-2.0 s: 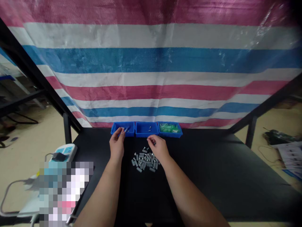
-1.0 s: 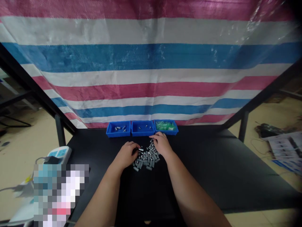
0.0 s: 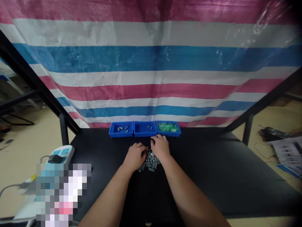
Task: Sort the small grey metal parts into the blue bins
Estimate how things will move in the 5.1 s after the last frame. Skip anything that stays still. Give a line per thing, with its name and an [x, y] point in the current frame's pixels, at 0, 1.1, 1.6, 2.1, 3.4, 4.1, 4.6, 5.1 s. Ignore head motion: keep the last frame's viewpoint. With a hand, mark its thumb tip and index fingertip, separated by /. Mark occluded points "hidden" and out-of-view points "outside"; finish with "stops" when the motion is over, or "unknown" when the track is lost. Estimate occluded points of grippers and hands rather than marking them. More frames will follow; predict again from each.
grey metal cylinder: hidden [141, 142] [125, 130] hidden hidden hidden hidden hidden
grey metal cylinder: hidden hidden hidden hidden hidden [139, 147] [131, 138] [124, 129]
small silver metal part: hidden hidden hidden hidden hidden hidden [150, 140] [151, 133]
left hand: [145, 152]/[149, 150] [141, 142]/[142, 141] [123, 132]/[120, 129] [135, 138]/[135, 136] [141, 148]/[145, 145] [138, 148]/[140, 145] [130, 135]/[127, 136] [123, 134]/[121, 132]
right hand: [152, 140]/[150, 138] [153, 133]/[151, 127] [155, 133]/[152, 129] [162, 141]/[157, 138] [155, 136]/[152, 136] [155, 141]/[153, 139] [151, 140]/[149, 141] [152, 135]/[150, 132]

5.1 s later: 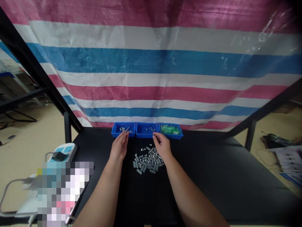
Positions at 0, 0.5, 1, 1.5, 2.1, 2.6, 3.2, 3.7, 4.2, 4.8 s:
grey metal cylinder: hidden hidden [147, 149] [140, 137] hidden hidden hidden hidden hidden hidden
small silver metal part: hidden hidden hidden [152, 139] [154, 131] hidden hidden hidden hidden hidden
left hand: [126, 134]/[124, 132] [133, 136]/[132, 133] [146, 150]/[149, 146] [141, 139]/[140, 136] [131, 133]/[128, 128] [144, 149]/[146, 147] [140, 153]/[141, 153] [142, 152]/[144, 153] [143, 154]/[143, 154] [140, 142]/[139, 140]
right hand: [154, 136]/[153, 133] [156, 137]/[153, 136] [152, 145]/[151, 143] [153, 140]/[152, 140] [154, 136]/[154, 130] [156, 143]/[153, 143] [143, 150]/[141, 149] [148, 143]/[146, 143] [151, 140]/[149, 138] [153, 139]/[150, 135]

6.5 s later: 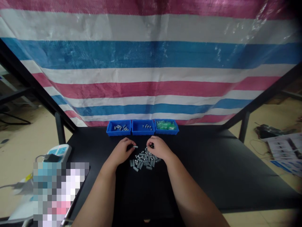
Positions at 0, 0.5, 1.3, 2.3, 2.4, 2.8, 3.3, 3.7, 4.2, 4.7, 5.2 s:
grey metal cylinder: [135, 147] [121, 131] hidden hidden hidden hidden hidden hidden hidden hidden hidden
grey metal cylinder: hidden hidden hidden hidden hidden hidden [128, 140] [124, 133] [120, 130] hidden hidden
small silver metal part: [147, 148] [150, 136] hidden hidden hidden hidden hidden hidden hidden hidden hidden
small silver metal part: hidden hidden hidden hidden hidden hidden hidden [145, 138] [151, 128] [151, 130] hidden
left hand: [134, 148]/[136, 146] [122, 131]/[120, 130] [136, 155]/[137, 152] [127, 158]/[131, 154] [127, 158]/[131, 154] [127, 153]/[130, 151] [130, 141]/[128, 139] [125, 133]/[122, 134] [121, 132]/[119, 129] [124, 133]/[120, 126] [131, 154]/[136, 153]
right hand: [150, 147]/[148, 147] [151, 137]/[151, 135] [148, 145]/[146, 144] [145, 149]/[141, 148] [145, 149]/[141, 148] [143, 150]/[141, 147] [140, 149]/[139, 148] [145, 139]/[146, 137] [151, 130]/[151, 127] [152, 133]/[150, 129] [144, 146]/[142, 146]

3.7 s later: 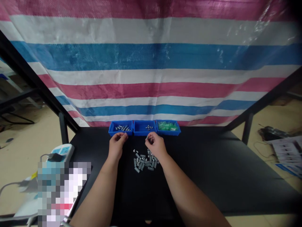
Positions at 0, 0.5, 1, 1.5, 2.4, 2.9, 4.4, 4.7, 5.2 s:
grey metal cylinder: hidden hidden hidden [137, 155] [124, 132] hidden hidden hidden hidden
grey metal cylinder: hidden hidden hidden hidden hidden hidden [129, 133] [124, 129] hidden
small silver metal part: [147, 139] [153, 129] [152, 131] hidden hidden hidden hidden hidden hidden
small silver metal part: hidden hidden hidden hidden [141, 141] [148, 132] hidden hidden hidden
left hand: [127, 134]/[124, 134] [123, 132]/[121, 130] [126, 133]/[122, 127] [133, 154]/[138, 153] [125, 133]/[122, 132] [128, 134]/[127, 129] [129, 134]/[128, 134] [122, 131]/[120, 128] [138, 145]/[139, 143]
right hand: [147, 140]/[148, 138] [153, 131]/[153, 128] [154, 134]/[152, 130] [146, 147]/[143, 146] [143, 142]/[141, 141] [148, 133]/[150, 132] [152, 137]/[151, 136] [150, 136]/[150, 129] [153, 142]/[151, 140]

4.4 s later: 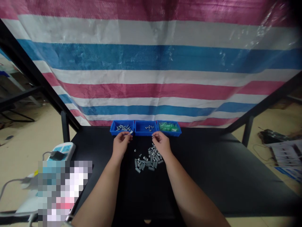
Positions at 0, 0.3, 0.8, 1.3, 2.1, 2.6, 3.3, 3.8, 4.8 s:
grey metal cylinder: [130, 133] [126, 128] hidden hidden hidden hidden hidden hidden hidden
grey metal cylinder: hidden hidden hidden hidden [137, 156] [126, 132] hidden hidden hidden
small silver metal part: hidden hidden hidden hidden [154, 135] [153, 129] hidden hidden hidden
left hand: [131, 134]/[130, 133] [124, 131]/[121, 127] [139, 144]/[140, 142] [137, 158]/[142, 154] [137, 158]/[138, 157] [127, 133]/[125, 132] [138, 142]/[139, 138] [147, 164]/[149, 157] [145, 158]/[144, 155]
right hand: [153, 137]/[153, 136] [151, 136]/[151, 129] [154, 142]/[152, 141] [154, 144]/[152, 143] [156, 135]/[155, 135] [152, 132]/[153, 128] [157, 148]/[153, 146] [155, 146]/[153, 146] [153, 145]/[151, 146]

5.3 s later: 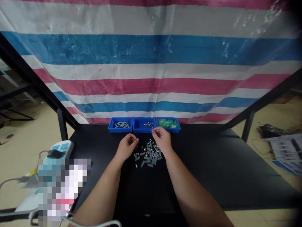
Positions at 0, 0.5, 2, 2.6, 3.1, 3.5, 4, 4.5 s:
grey metal cylinder: hidden hidden hidden hidden [137, 133] [124, 127] hidden hidden
left hand: [140, 140]/[136, 140] [129, 132]/[126, 124] [146, 149]/[155, 147] [148, 147]/[149, 146] [137, 133]/[136, 134] [122, 127]/[122, 128] [134, 134]/[134, 130] [142, 156]/[142, 152]
right hand: [153, 131]/[153, 131] [154, 133]/[151, 133] [156, 133]/[155, 132] [154, 132]/[154, 132] [152, 131]/[151, 127] [151, 130]/[152, 122] [153, 135]/[151, 134] [149, 140]/[149, 139]

